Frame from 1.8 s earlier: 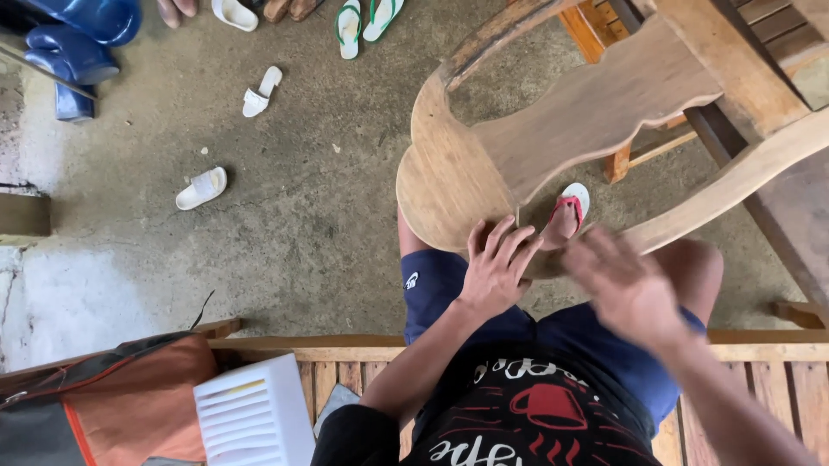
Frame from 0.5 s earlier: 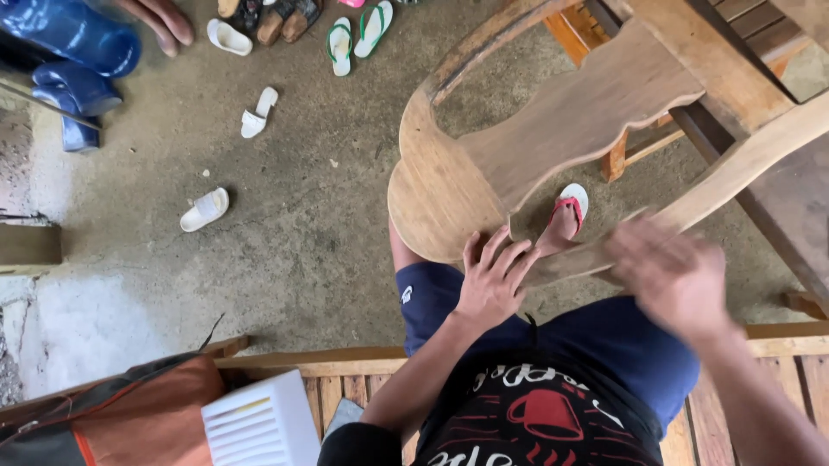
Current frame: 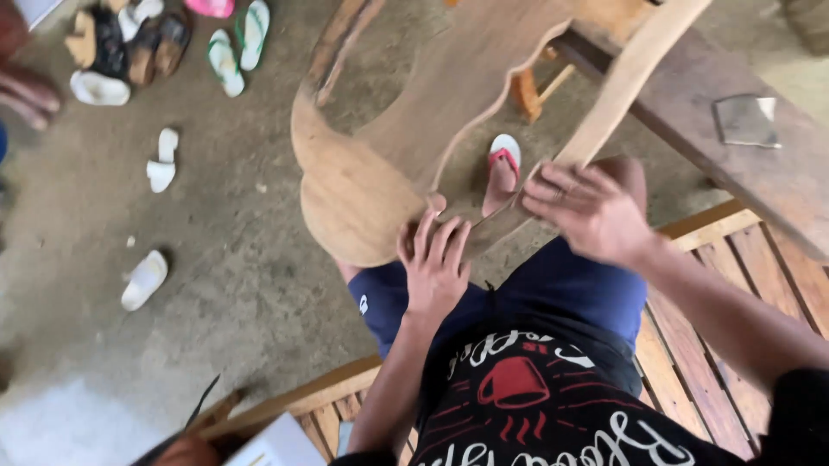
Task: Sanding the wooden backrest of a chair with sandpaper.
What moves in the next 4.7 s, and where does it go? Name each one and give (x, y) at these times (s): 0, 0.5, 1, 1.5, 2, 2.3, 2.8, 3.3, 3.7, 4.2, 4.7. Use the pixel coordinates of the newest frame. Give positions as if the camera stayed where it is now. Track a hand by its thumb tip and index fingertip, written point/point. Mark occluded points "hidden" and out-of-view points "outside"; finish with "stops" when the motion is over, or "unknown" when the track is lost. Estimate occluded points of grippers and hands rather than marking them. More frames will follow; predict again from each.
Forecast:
folded reddish-brown sandpaper: (534, 189) (646, 50) outside outside (605, 125) (621, 100) (602, 119) (622, 88) (642, 71) (596, 135) (644, 66)
left hand: (453, 253)/(469, 222) (513, 238)/(500, 200) (571, 192)/(559, 132) (593, 159)/(578, 104) (603, 163)/(597, 147) (612, 121)/(616, 96) (605, 134)/(610, 102) (610, 121)/(617, 87) (625, 106)/(628, 70) (600, 140)/(605, 111) (635, 93)/(629, 68)
right hand: (545, 197)/(537, 185) (641, 84)/(628, 58) (688, 2)/(696, 4) (712, 4)/outside (625, 173)/(625, 141) (692, 136)/(700, 116) (666, 143)/(669, 131) (669, 135)/(667, 133) (671, 135)/(667, 133) (671, 131)/(671, 128) (662, 136)/(665, 132)

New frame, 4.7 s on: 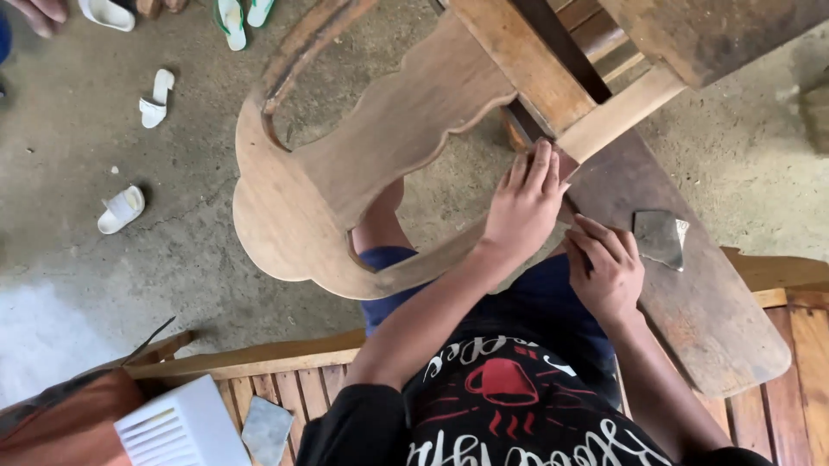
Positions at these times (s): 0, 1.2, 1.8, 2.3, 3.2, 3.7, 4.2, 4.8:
folded reddish-brown sandpaper: (562, 162) (453, 244) (507, 205) (486, 222) (499, 222) (433, 252) (396, 265) (480, 228)
left hand: (551, 184)/(547, 160) (447, 270)/(443, 251) (416, 257)/(407, 255) (413, 253)/(406, 260) (417, 258)/(415, 255) (332, 256)/(334, 247) (329, 254)/(330, 248) (335, 257)/(335, 252)
right hand: (565, 231)/(568, 229) (471, 291)/(478, 243) (507, 225)/(493, 213) (494, 233)/(474, 231) (522, 234)/(487, 224) (451, 248)/(422, 247) (397, 270)/(388, 261) (493, 226)/(455, 225)

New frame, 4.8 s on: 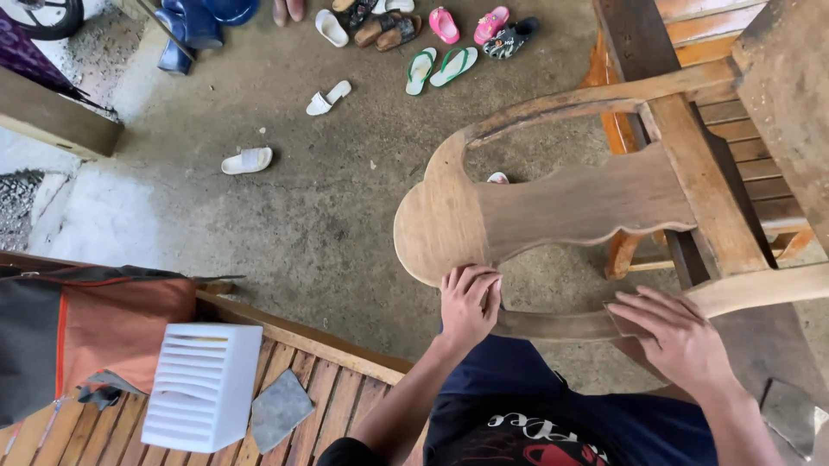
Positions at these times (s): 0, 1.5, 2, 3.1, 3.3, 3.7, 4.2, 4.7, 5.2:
folded reddish-brown sandpaper: (624, 321) (714, 285) (736, 234) (714, 222) (720, 244) (703, 214) (713, 267) (727, 269) (716, 261)
left hand: (497, 280)/(500, 277) (593, 335)/(577, 304) (621, 340)/(622, 303) (608, 342)/(604, 301) (604, 338)/(604, 297) (607, 340)/(604, 302) (608, 340)/(603, 301) (611, 342)/(604, 301) (615, 339)/(606, 298)
right hand: (635, 325)/(604, 307) (725, 293)/(698, 267) (750, 247)/(729, 225) (691, 210)/(728, 218) (690, 222)/(738, 226) (674, 211)/(712, 218) (685, 246)/(722, 253) (692, 255)/(729, 264) (691, 252)/(725, 242)

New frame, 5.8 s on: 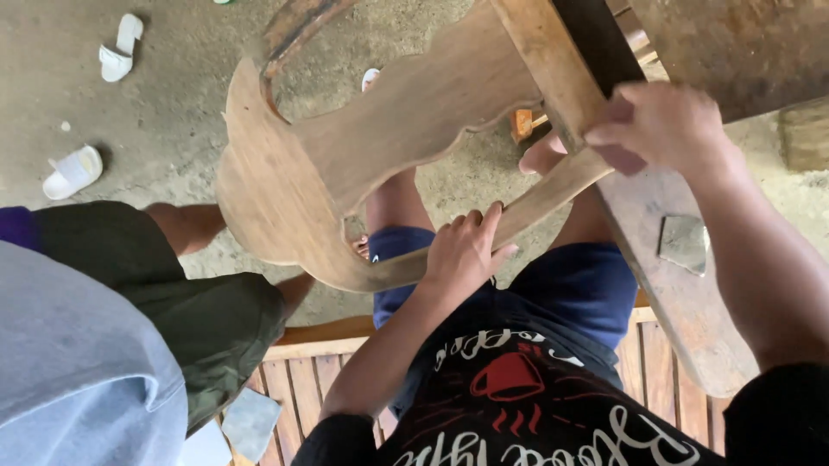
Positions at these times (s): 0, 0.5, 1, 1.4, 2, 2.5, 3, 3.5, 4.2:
folded reddish-brown sandpaper: (618, 138) (627, 131) (619, 109) (635, 116) (616, 101) (607, 147) (641, 126) (657, 119) (624, 123)
right hand: (577, 129)/(613, 103) (586, 125)/(624, 87) (590, 100)/(632, 84) (605, 121)/(647, 108) (581, 104)/(629, 83) (622, 123)/(598, 139) (634, 131)/(606, 118) (639, 135)/(609, 118) (613, 143)/(582, 133)

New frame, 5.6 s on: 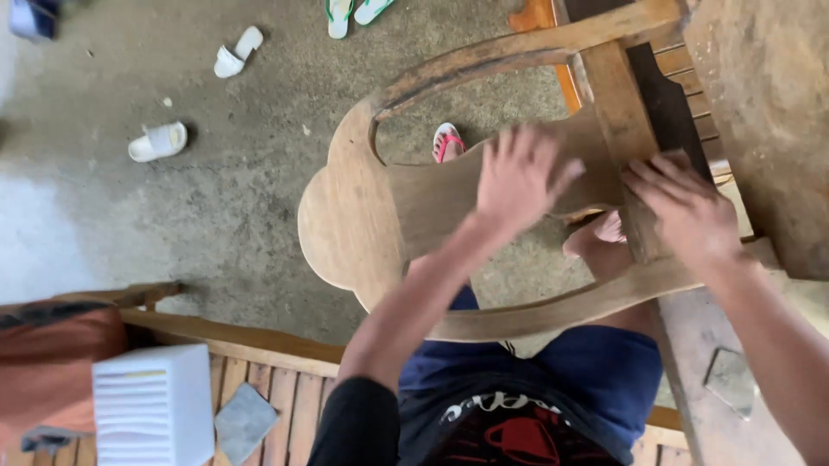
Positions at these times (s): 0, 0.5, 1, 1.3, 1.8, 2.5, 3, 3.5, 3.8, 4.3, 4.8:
folded reddish-brown sandpaper: (663, 168) (660, 113) (637, 89) (645, 103) (661, 155) (635, 98) (603, 52) (614, 62) (622, 69) (632, 105) (620, 42)
left hand: (579, 168)/(559, 132) (541, 105)/(509, 151) (541, 107)/(508, 153) (540, 107)/(509, 150) stops
right hand: (671, 185)/(626, 163) (661, 145)/(616, 130) (646, 129)/(600, 115) (647, 140)/(606, 128) (651, 171)/(618, 162) (653, 122)/(596, 98) (624, 68)/(582, 59) unknown

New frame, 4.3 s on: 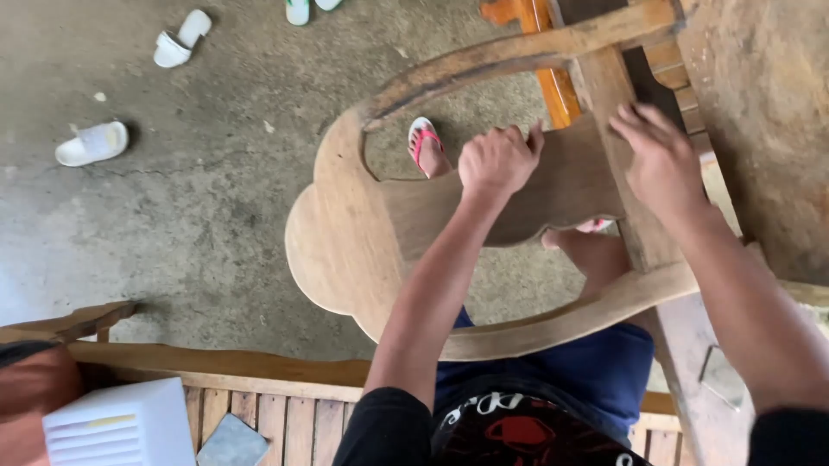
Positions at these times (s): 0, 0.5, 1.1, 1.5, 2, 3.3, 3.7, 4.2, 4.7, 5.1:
folded reddish-brown sandpaper: (637, 119) (624, 53) (623, 55) (623, 92) (606, 61) (636, 51) (649, 107) (659, 137) (663, 131) (665, 191)
right hand: (646, 132)/(611, 107) (636, 92)/(597, 67) (640, 81)/(597, 73) (634, 96)/(596, 84) (620, 92)/(588, 78) (641, 86)/(609, 66) (654, 122)/(619, 101) (662, 156)/(632, 137) (672, 165)/(640, 141) (659, 208)/(641, 181)

